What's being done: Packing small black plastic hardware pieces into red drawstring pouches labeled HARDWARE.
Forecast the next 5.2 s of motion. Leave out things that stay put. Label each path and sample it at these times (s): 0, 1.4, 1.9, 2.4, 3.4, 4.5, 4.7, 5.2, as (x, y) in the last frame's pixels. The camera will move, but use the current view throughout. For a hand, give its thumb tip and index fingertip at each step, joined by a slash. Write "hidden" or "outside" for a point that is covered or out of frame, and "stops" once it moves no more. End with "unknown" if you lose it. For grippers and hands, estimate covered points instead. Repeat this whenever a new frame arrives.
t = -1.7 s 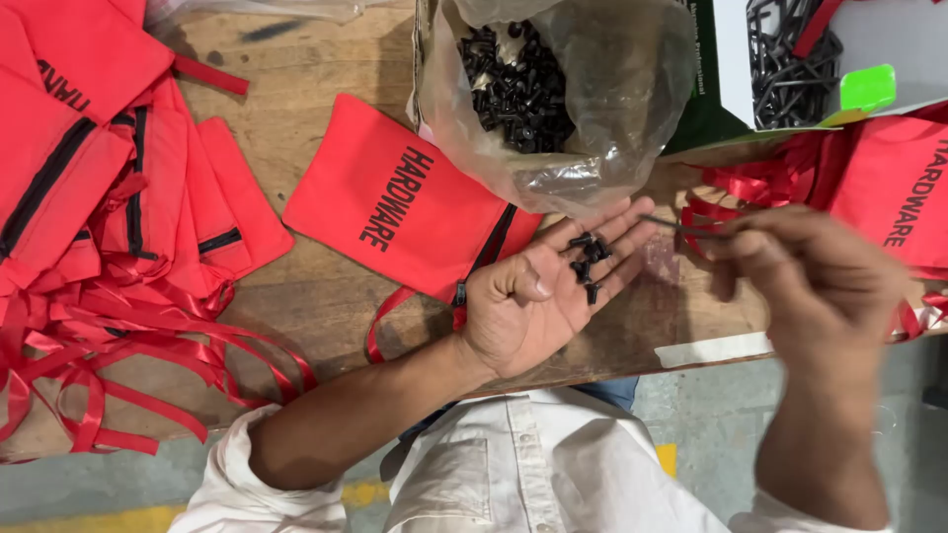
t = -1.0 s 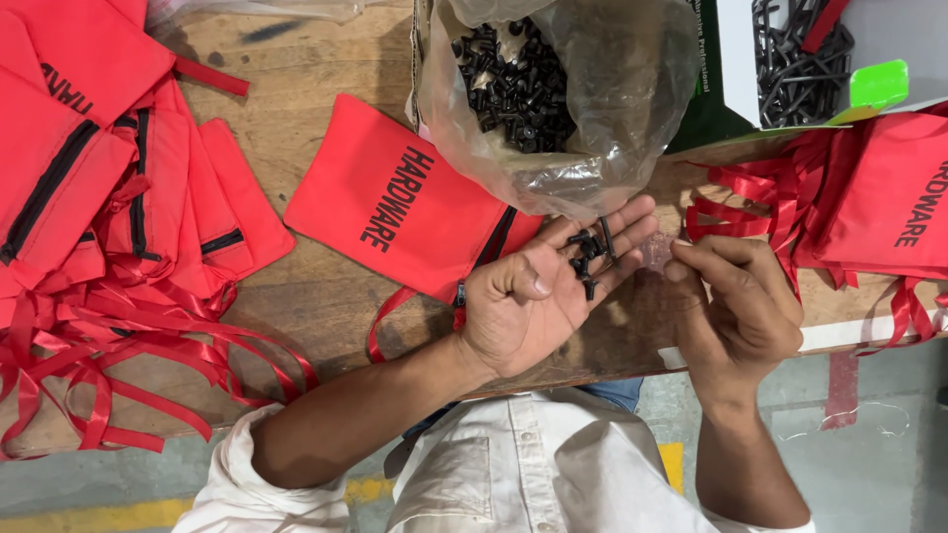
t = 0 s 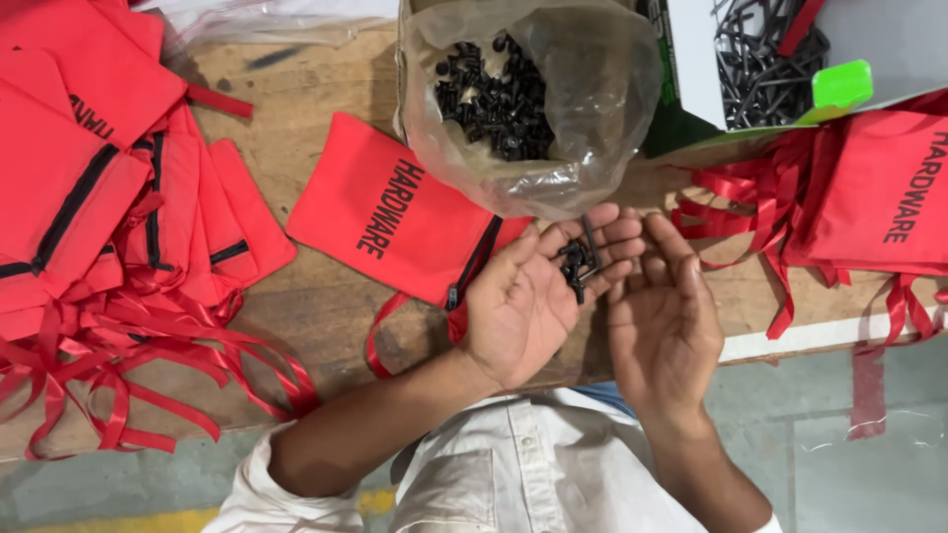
red HARDWARE pouch: (397, 212) (397, 212) (353, 203) (355, 215) (387, 201) (408, 191) (407, 190) (418, 178)
handful of small black screws: (575, 262) (578, 259) (524, 275) (455, 252) hidden hidden hidden hidden
black hex key: (591, 244) (594, 259) (534, 272) hidden hidden hidden hidden hidden
left hand: (527, 227)/(608, 213) (545, 301)/(546, 237) (406, 257)/(399, 238) (430, 266)/(422, 251) (373, 260)/(375, 244) (450, 323)/(427, 243) (452, 327)/(425, 243) (449, 319)/(430, 254)
right hand: (702, 266)/(658, 220) (622, 232)/(575, 209) (590, 221)/(503, 222) (515, 180)/(462, 194) (474, 281)/(453, 249) (508, 251)/(493, 233) (506, 286)/(479, 266) (466, 312)/(459, 291)

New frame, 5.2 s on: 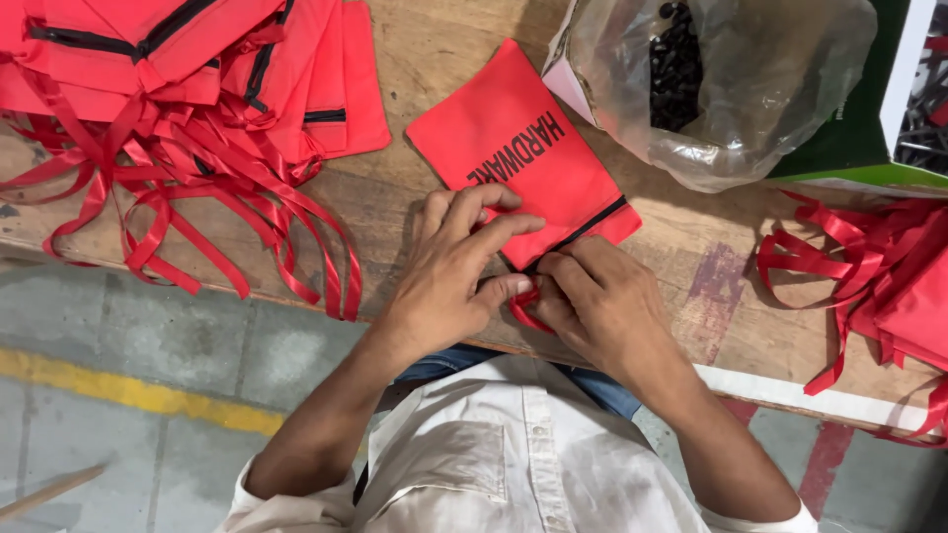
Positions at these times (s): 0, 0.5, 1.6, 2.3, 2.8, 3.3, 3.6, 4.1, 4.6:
red HARDWARE pouch: (524, 160) (522, 168) outside outside stops
red HARDWARE pouch: (118, 27) (118, 27) (118, 27) (118, 27) outside (443, 235) (506, 237) (515, 227) (515, 227)
left hand: (525, 293)/(538, 224) (514, 286)/(533, 203) (506, 280)/(491, 238) (542, 283)/(539, 251) (210, 50)/(168, 4) (575, 308)/(566, 247) (609, 295)/(583, 261) (751, 321)/(759, 319) (724, 225)/(787, 256)
right hand: (544, 292)/(547, 269) (574, 270)/(591, 263) outside outside unknown

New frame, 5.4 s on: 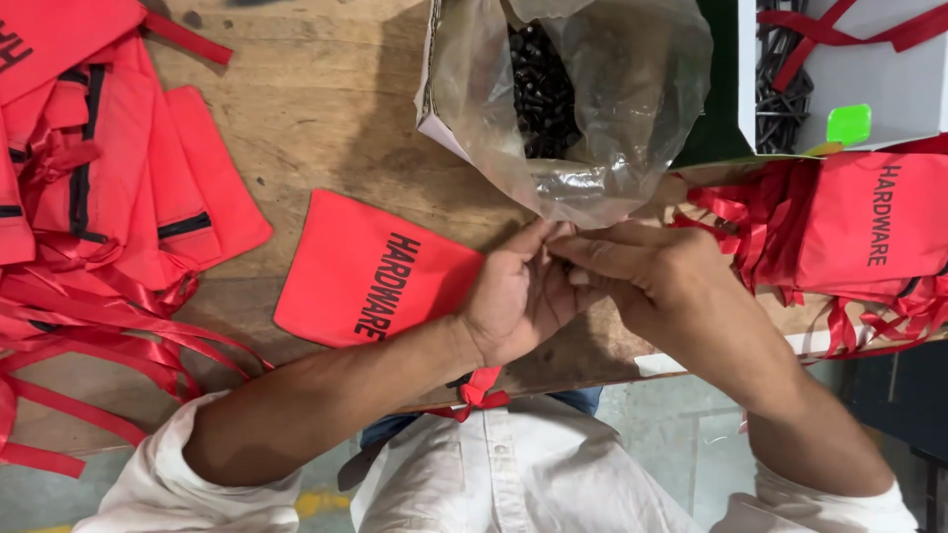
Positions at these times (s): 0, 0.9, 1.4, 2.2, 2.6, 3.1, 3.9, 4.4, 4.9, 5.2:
handful of small black screws: hidden (575, 267) (571, 269) (572, 271) (567, 268) (576, 265) (641, 297) (618, 317) (590, 327) (558, 320)
left hand: (547, 213)/(591, 236) (532, 219)/(569, 238) (522, 217)/(583, 219) (520, 210)/(596, 221) (523, 214)/(586, 235) (528, 213)/(605, 226) (577, 240)/(673, 239) (545, 266)/(649, 251) (560, 323)/(637, 273) (552, 365)/(615, 279)
right hand: (614, 289)/(566, 247) (678, 235)/(645, 220) (744, 227)/(644, 212) (759, 235)/(644, 219) (725, 250)/(614, 223) (786, 276)/(699, 260) (726, 297)/(671, 243) (711, 308)/(649, 258) (649, 288)/(597, 265) (621, 271)/(556, 263)

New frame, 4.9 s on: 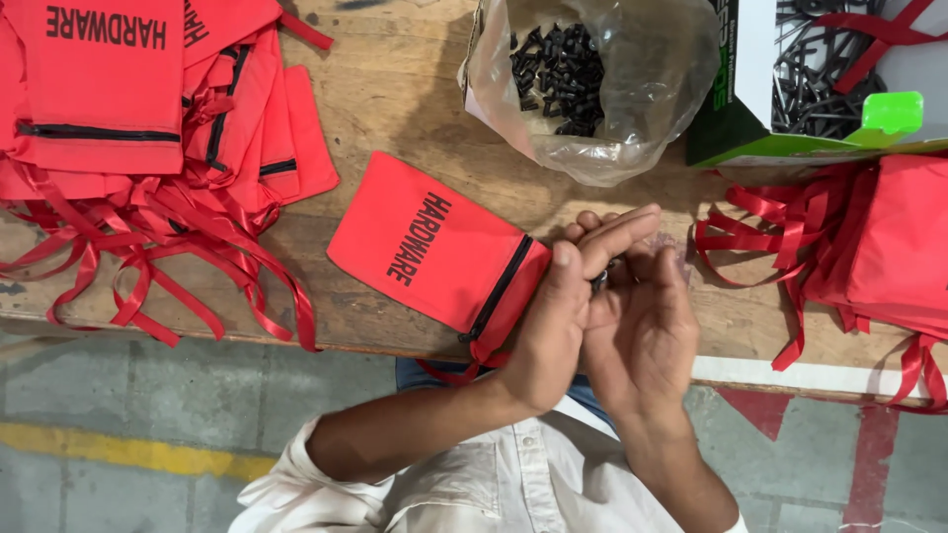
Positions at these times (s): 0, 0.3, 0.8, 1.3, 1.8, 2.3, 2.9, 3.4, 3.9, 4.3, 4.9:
red HARDWARE pouch: (437, 252) (437, 252) (434, 252) (429, 243) (440, 225) (461, 191) (448, 168) (432, 166) (440, 209) (451, 228) (458, 215)
handful of small black screws: (604, 275) (582, 278) (582, 301) (586, 290) (557, 291) (528, 245) (472, 230) hidden hidden hidden hidden
left hand: (556, 242)/(651, 221) (525, 251)/(615, 209) (487, 284)/(473, 271) (491, 282)/(481, 271) (480, 262)/(472, 247) (488, 247)/(477, 235) (441, 228)/(426, 216) (438, 241)/(426, 226) (436, 222)/(423, 211) (449, 241)/(436, 228) (430, 226)/(420, 214)
right hand: (678, 254)/(626, 227) (650, 235)/(585, 222) (659, 255)/(569, 259) (654, 243)/(565, 251) (623, 228)/(531, 243) (618, 166)/(500, 197) (593, 125)/(415, 149) (574, 135)/(407, 153) (758, 185)/(718, 161) (772, 95)/(789, 60) (824, 117)/(801, 142)

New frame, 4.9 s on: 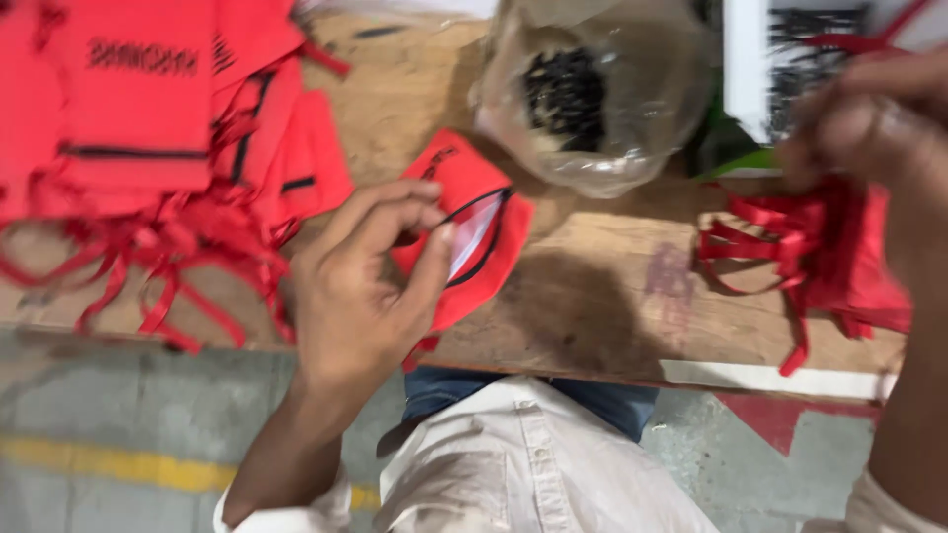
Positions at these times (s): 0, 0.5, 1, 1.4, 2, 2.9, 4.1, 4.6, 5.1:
red HARDWARE pouch: (462, 225) (418, 228) (449, 225) (457, 218) (461, 213) (467, 233) outside hidden hidden
red HARDWARE pouch: (141, 86) (141, 86) (141, 86) (141, 86) (141, 86) (141, 86) (141, 86) (153, 93) (264, 171)
left hand: (434, 226)/(425, 216) (418, 230)/(408, 216) (443, 233)/(442, 216) (456, 292)/(472, 237) (477, 333)/(467, 235) (496, 345)/(473, 236) (528, 295)/(531, 254) (264, 159)/(203, 107) (344, 228)/(317, 227)
right hand: (808, 136)/(789, 159) (487, 246)/(489, 219) (520, 235)/(512, 205) (486, 336)/(479, 303) (492, 312)/(495, 302) (540, 261)/(562, 244) outside unknown

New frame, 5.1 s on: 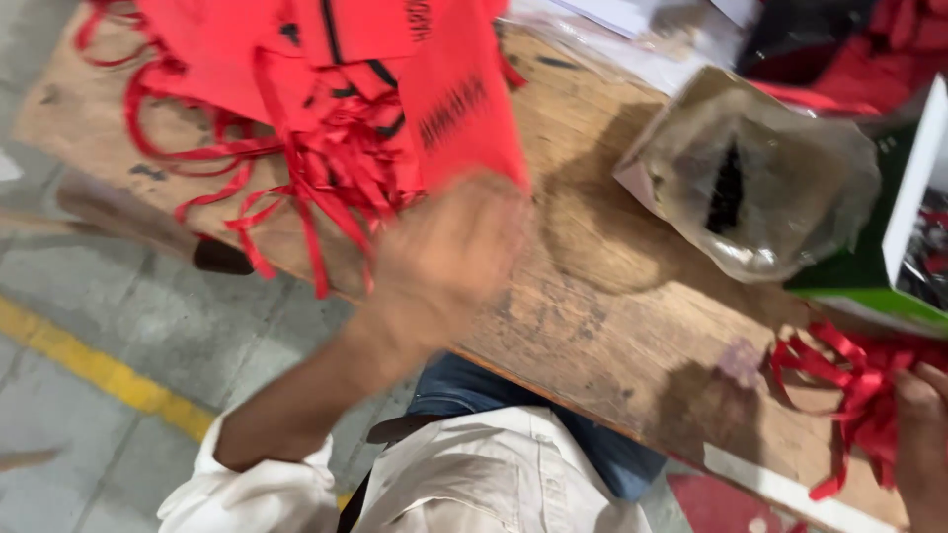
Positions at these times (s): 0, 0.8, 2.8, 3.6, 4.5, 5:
red HARDWARE pouch: (462, 133) (581, 258) (583, 244) stops
left hand: (519, 212)/(503, 203) (616, 319)/(621, 288) (697, 293)/(756, 327) (701, 276)/(766, 297) (706, 289)/(757, 313) (714, 299)/(766, 303)
right hand: (909, 391)/(911, 378) (697, 223)/(700, 186) unknown

